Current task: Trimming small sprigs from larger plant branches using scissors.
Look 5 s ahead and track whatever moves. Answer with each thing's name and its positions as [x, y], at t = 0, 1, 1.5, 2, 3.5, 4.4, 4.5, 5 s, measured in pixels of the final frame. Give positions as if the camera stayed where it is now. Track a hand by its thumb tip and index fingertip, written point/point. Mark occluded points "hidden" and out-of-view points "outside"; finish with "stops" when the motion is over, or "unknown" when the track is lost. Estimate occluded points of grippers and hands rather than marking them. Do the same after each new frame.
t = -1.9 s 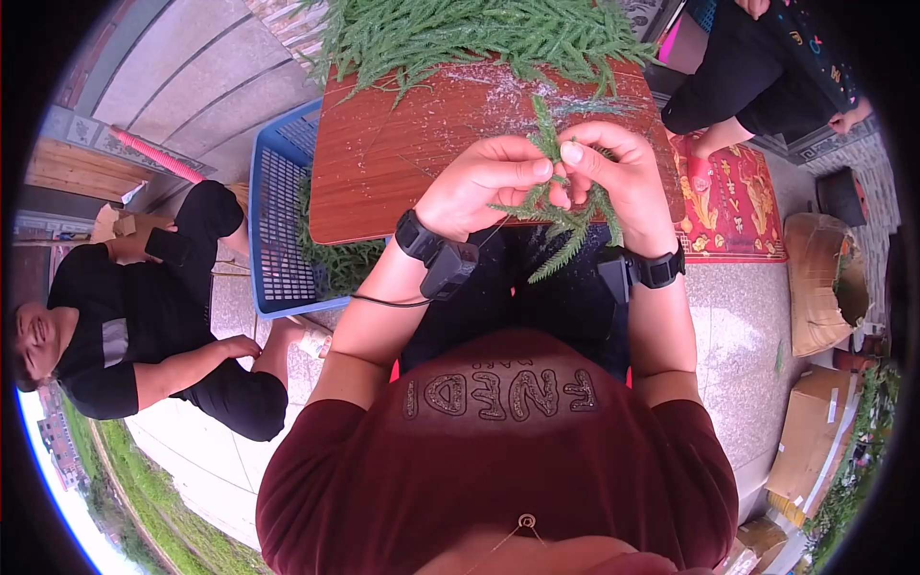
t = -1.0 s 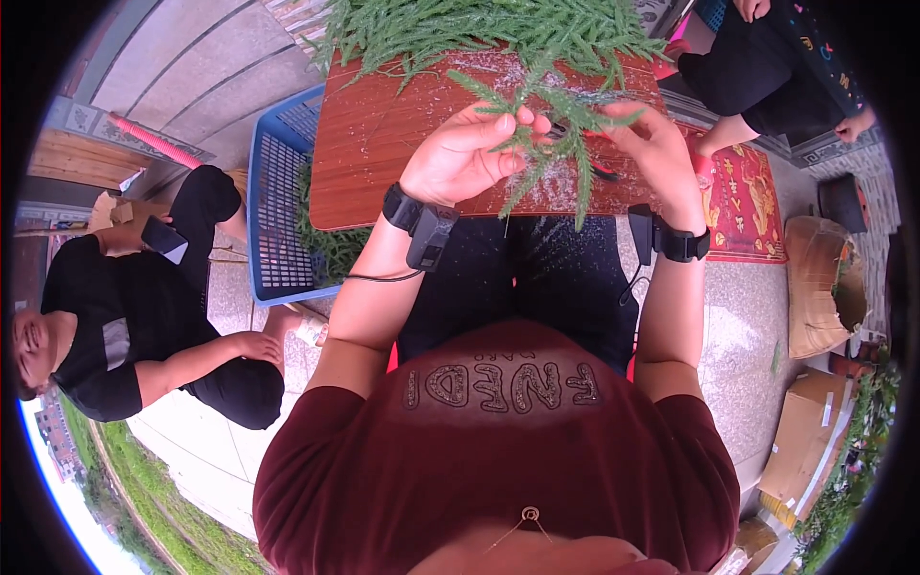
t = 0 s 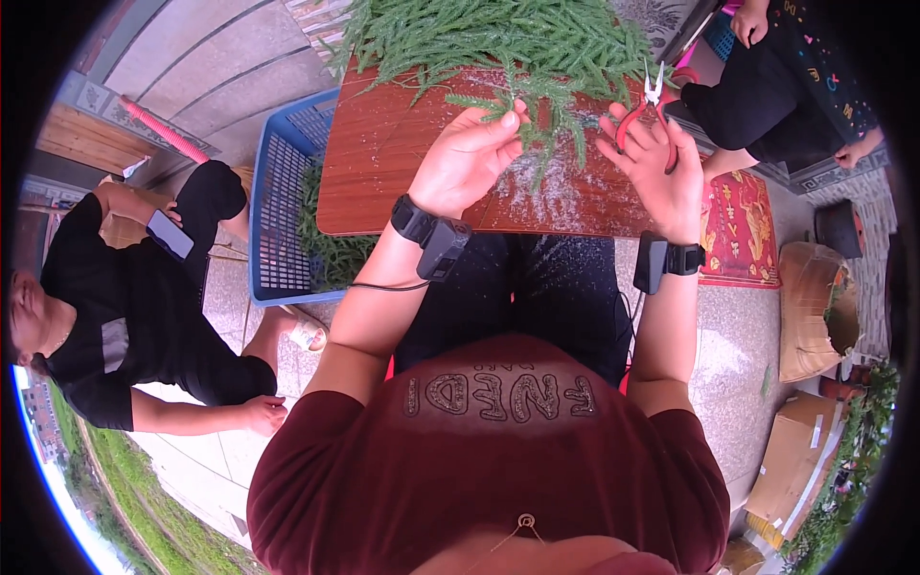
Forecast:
red and black handled cutters: [650, 111] [567, 153] [575, 149] [569, 148] [579, 147] [564, 151] [578, 138] [574, 160]
green fir sprig: [535, 115] [513, 92] [533, 115] [516, 96] [533, 145] [521, 152] [518, 145] [559, 145]
left hand: [506, 114]/[511, 109] [479, 90]/[485, 73] [513, 107]/[521, 94] [480, 89]/[485, 76] [531, 130]/[516, 141] [519, 123]/[511, 137] [514, 121]/[510, 134] [535, 146]/[546, 129]
right hand: [670, 121]/[651, 131] [560, 185]/[570, 148] [565, 176]/[577, 141] [555, 171]/[565, 138] [572, 168]/[563, 162] [557, 158]/[553, 165] [568, 151]/[561, 160] [589, 143]/[607, 124]

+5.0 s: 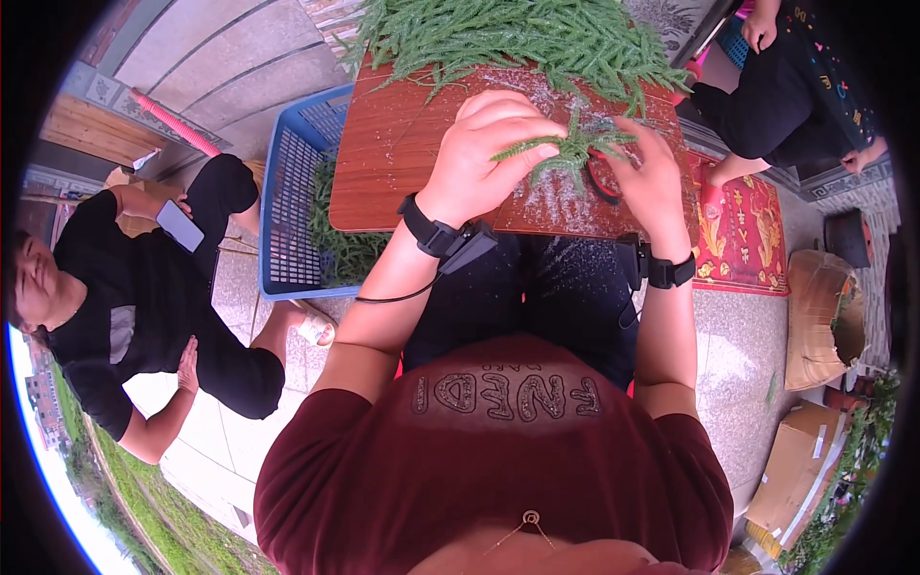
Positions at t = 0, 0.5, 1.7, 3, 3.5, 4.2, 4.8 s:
green fir sprig: [571, 148] [585, 146] [283, 116] hidden hidden hidden hidden
green fir sprig: hidden hidden hidden [530, 115] [525, 138] [528, 149] [565, 154]
left hand: [547, 149]/[559, 133] [555, 137]/[559, 100] [274, 137]/[291, 121] [471, 83]/[485, 82] [507, 106]/[514, 95] [511, 108]/[512, 100] [560, 137]/[548, 108]
right hand: [601, 146]/[619, 127] [601, 157]/[597, 155] [577, 110]/[575, 107] [636, 162]/[634, 128] [579, 202]/[565, 184] [560, 208]/[550, 194] [607, 143]/[596, 134]

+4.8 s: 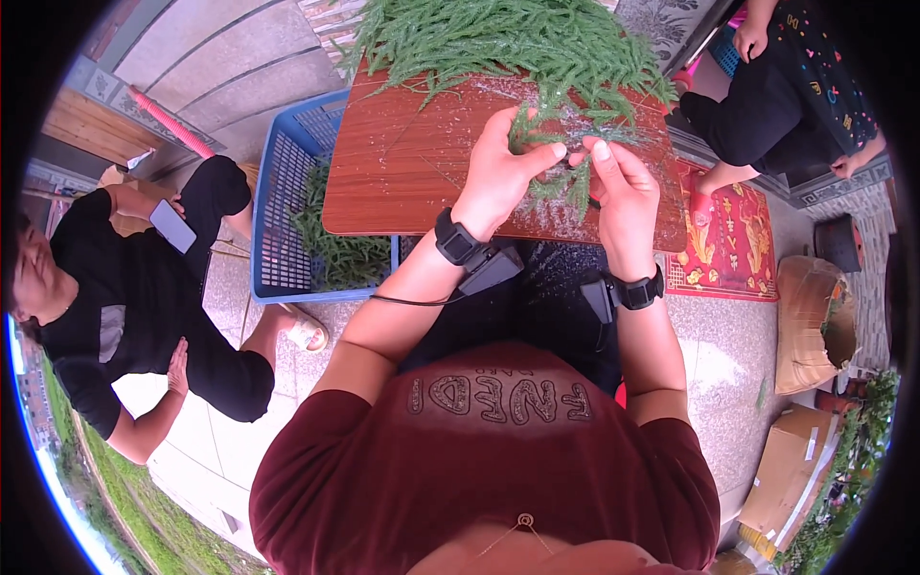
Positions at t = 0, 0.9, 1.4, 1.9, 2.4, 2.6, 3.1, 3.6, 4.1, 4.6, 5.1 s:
green fir sprig: [558, 161] [568, 186] [566, 191] [574, 187] [573, 190] [580, 193] [577, 213] [548, 197] [560, 201] [552, 195] [575, 184]
left hand: [553, 144]/[542, 116] [558, 152]/[567, 154] [563, 156]/[570, 164] [559, 144]/[569, 152] [565, 152]/[570, 156] [569, 157]/[573, 160] [569, 164]/[574, 168] [564, 175]/[562, 176] [561, 160]/[561, 163] [563, 165]/[562, 167] [581, 179]/[586, 167]
right hand: [599, 151]/[588, 142] [581, 169]/[558, 174] [573, 168]/[567, 163] [584, 160]/[583, 151] [580, 170]/[573, 154] [587, 173]/[582, 158] [596, 180]/[580, 167] [563, 195]/[570, 200] [580, 172]/[563, 177] [569, 179]/[563, 185] [597, 167]/[583, 168]

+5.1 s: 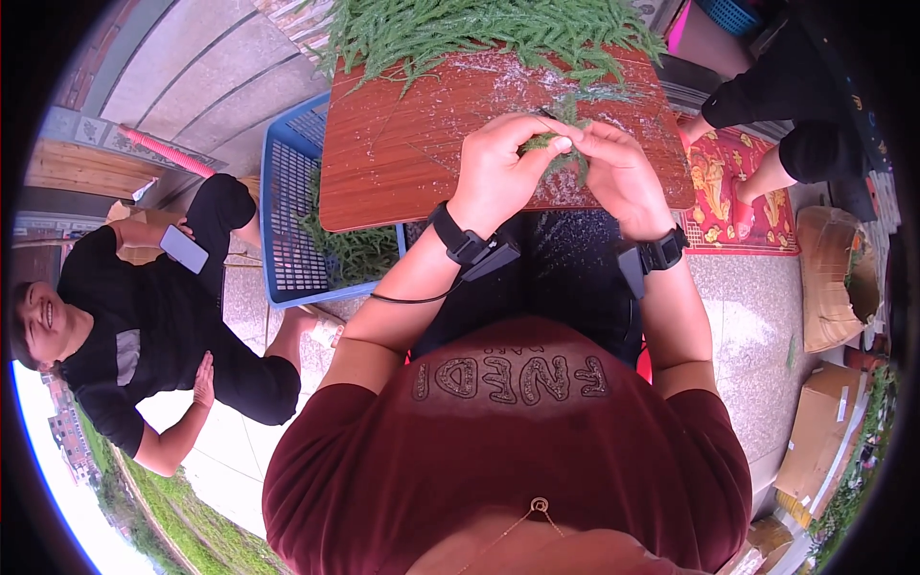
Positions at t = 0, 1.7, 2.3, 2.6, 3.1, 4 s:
green fir sprig: [561, 148] [537, 161] [552, 145] [548, 156] [559, 172] [544, 139]
left hand: [565, 142]/[568, 129] [544, 130]/[546, 126] [545, 133]/[543, 126] [537, 113]/[544, 120] [549, 133]/[555, 139] [556, 139]/[557, 133]
right hand: [582, 127]/[568, 130] [559, 141]/[554, 143] [567, 136]/[561, 125] [589, 123]/[573, 111] [585, 149]/[559, 164] [564, 137]/[575, 143]

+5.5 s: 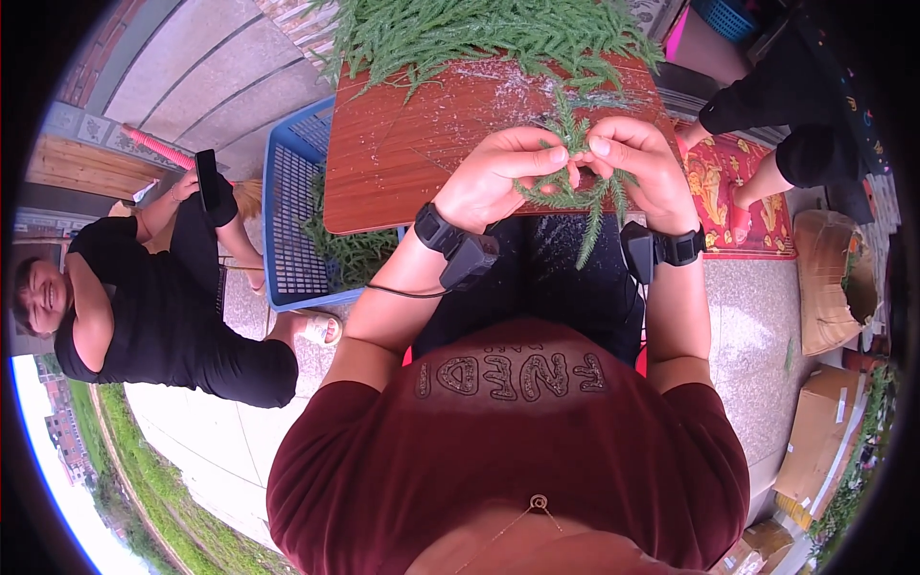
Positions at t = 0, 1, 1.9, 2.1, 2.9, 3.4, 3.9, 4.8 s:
red and black handled cutters: [581, 136] [581, 136] [546, 158] [559, 138] [561, 133] [555, 139] [580, 124] hidden
green fir sprig: [581, 170] [567, 125] [514, 84] [516, 82] [538, 102] [535, 100] [502, 85] [564, 102]
left hand: [559, 151]/[569, 159] [533, 130]/[548, 129] [481, 91]/[481, 82] [488, 92]/[484, 85] [526, 113]/[522, 109] [520, 117]/[516, 115] [492, 100]/[490, 102] [536, 119]/[541, 117]
right hand: [597, 141]/[587, 150] [591, 132]/[588, 115] [549, 181]/[535, 166] [540, 165]/[535, 154] [541, 159]/[541, 155] [541, 158]/[548, 148] [563, 141]/[565, 145] [577, 123]/[566, 110]

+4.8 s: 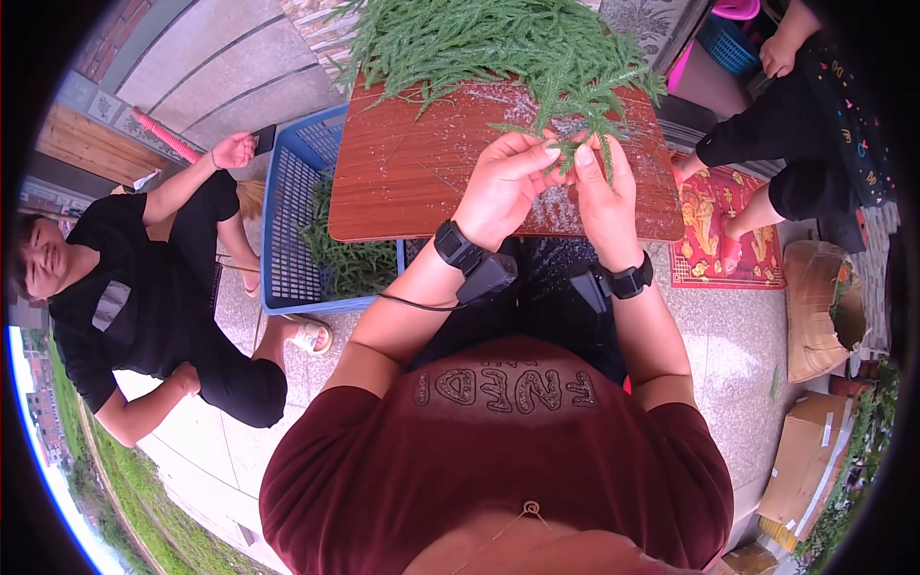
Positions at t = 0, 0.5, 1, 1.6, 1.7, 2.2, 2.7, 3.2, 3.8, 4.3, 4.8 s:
green fir sprig: [572, 129] [570, 134] [580, 133] [566, 125] [544, 119] hidden hidden hidden hidden hidden hidden
green fir sprig: hidden hidden hidden hidden hidden hidden [539, 103] [538, 153] [570, 124] [531, 146] [554, 171]
left hand: [545, 144]/[550, 143] [549, 147]/[553, 148] [553, 145]/[563, 145] [528, 135]/[535, 138] [492, 112]/[504, 115] [267, 161]/[290, 147] [494, 118]/[517, 123] [536, 141]/[542, 140] [546, 150]/[552, 130] [515, 115]/[524, 111] [530, 132]/[534, 127]
right hand: [583, 150]/[574, 137] [583, 148]/[574, 135] [598, 156]/[589, 143] [579, 158]/[571, 148] [568, 156]/[555, 146] [579, 105]/[588, 104] [549, 126]/[555, 130] [584, 115]/[582, 133] [563, 68]/[576, 89] [553, 184]/[547, 163] [588, 149]/[581, 142]

